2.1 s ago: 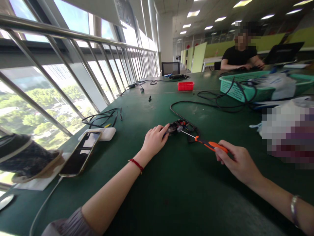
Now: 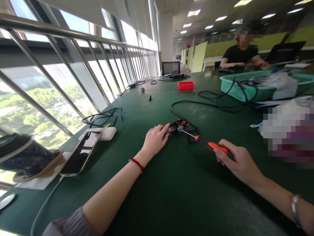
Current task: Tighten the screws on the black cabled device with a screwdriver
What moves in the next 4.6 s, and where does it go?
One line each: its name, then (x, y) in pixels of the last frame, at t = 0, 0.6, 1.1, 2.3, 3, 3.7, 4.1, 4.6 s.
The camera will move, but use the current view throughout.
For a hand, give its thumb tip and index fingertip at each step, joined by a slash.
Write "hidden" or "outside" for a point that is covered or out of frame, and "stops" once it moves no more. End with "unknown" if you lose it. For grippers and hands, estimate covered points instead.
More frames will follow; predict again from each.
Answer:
orange and black screwdriver: (210, 145) (211, 141) (210, 145) (211, 140) (211, 141) (210, 146) (207, 149) (201, 156)
black cabled device: (174, 127) (174, 127) (174, 127) (174, 127) (174, 127) (174, 128) (171, 129) (129, 127)
left hand: (167, 133)/(169, 125) (168, 133)/(169, 125) (167, 134)/(169, 125) (168, 134)/(169, 125) (168, 133)/(169, 125) (168, 135)/(169, 125) (169, 134)/(165, 125) (129, 132)/(123, 131)
right hand: (214, 150)/(217, 156) (215, 147)/(218, 153) (214, 148)/(220, 158) (215, 147)/(218, 150) (215, 149)/(217, 145) (212, 150)/(218, 158) (208, 158)/(213, 159) (206, 164)/(207, 161)

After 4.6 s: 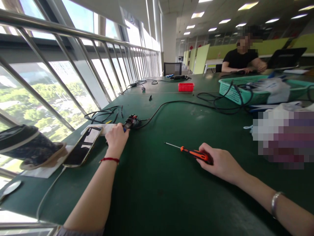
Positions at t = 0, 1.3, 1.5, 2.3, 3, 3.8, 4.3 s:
orange and black screwdriver: (194, 153) (192, 156) (191, 156) (191, 156) (221, 134) (208, 141) (204, 147)
black cabled device: (129, 124) (176, 126) (173, 123) (171, 125) (171, 125) (169, 126) (169, 129)
left hand: (129, 129)/(123, 128) (170, 130)/(171, 124) (156, 122)/(160, 119) (127, 129)/(131, 129) (180, 145)/(180, 146) (170, 134)/(173, 134) (171, 131)/(173, 131)
right hand: (199, 161)/(200, 158) (199, 161)/(194, 155) (199, 161)/(194, 155) (198, 161)/(195, 157) (224, 140)/(224, 130) (215, 145)/(209, 137) (211, 152)/(205, 144)

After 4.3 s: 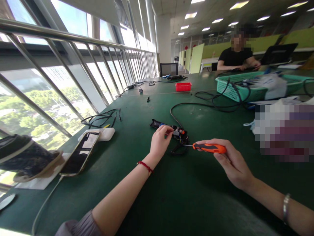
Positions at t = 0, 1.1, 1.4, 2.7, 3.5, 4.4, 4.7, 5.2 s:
orange and black screwdriver: (206, 147) (207, 146) (202, 146) (203, 141) (197, 159) (197, 163) (199, 155) (212, 134)
left hand: (171, 133)/(173, 132) (173, 155)/(179, 153) (171, 147)/(174, 150) (165, 144)/(170, 146) (167, 140)/(170, 140) (172, 142)/(174, 142) (158, 134)/(164, 125) (165, 129)/(168, 120)
right hand: (213, 153)/(206, 145) (213, 151)/(207, 142) (208, 154)/(201, 143) (211, 147)/(205, 139) (206, 170)/(197, 161) (200, 173)/(191, 160) (201, 161)/(195, 154) (214, 137)/(212, 134)

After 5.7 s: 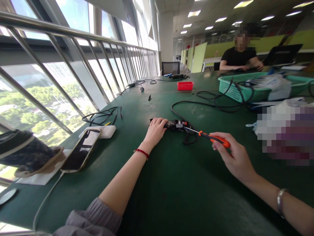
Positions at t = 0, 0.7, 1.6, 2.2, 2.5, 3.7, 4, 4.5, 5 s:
right hand: (213, 143)/(209, 137) (213, 143)/(209, 137) (214, 143)/(209, 137) (217, 142)/(213, 138) (216, 142)/(212, 137) (217, 142)/(213, 137) (217, 142)/(212, 138) (216, 145)/(214, 137) (217, 144)/(217, 134)

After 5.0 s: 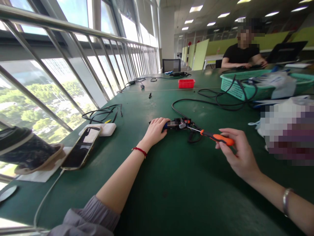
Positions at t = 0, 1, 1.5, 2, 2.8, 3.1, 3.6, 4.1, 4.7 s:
right hand: (219, 142)/(219, 132) (214, 145)/(219, 142) (216, 140)/(219, 143) (222, 137)/(224, 149) (216, 144)/(219, 150) (216, 143)/(220, 145) (216, 141)/(219, 148) (217, 139)/(219, 149) (216, 138)/(218, 147)

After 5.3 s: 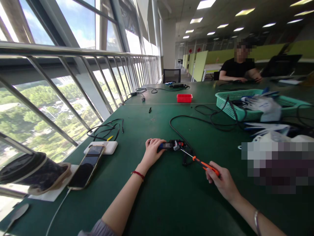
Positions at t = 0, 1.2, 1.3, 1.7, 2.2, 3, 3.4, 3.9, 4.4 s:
right hand: (206, 168)/(209, 177) (207, 171)/(212, 179) (207, 170)/(209, 172) (206, 170)/(210, 176) (206, 173)/(209, 175) (208, 171)/(211, 181) (208, 173)/(210, 174) (207, 174)/(210, 179) (211, 170)/(218, 187)

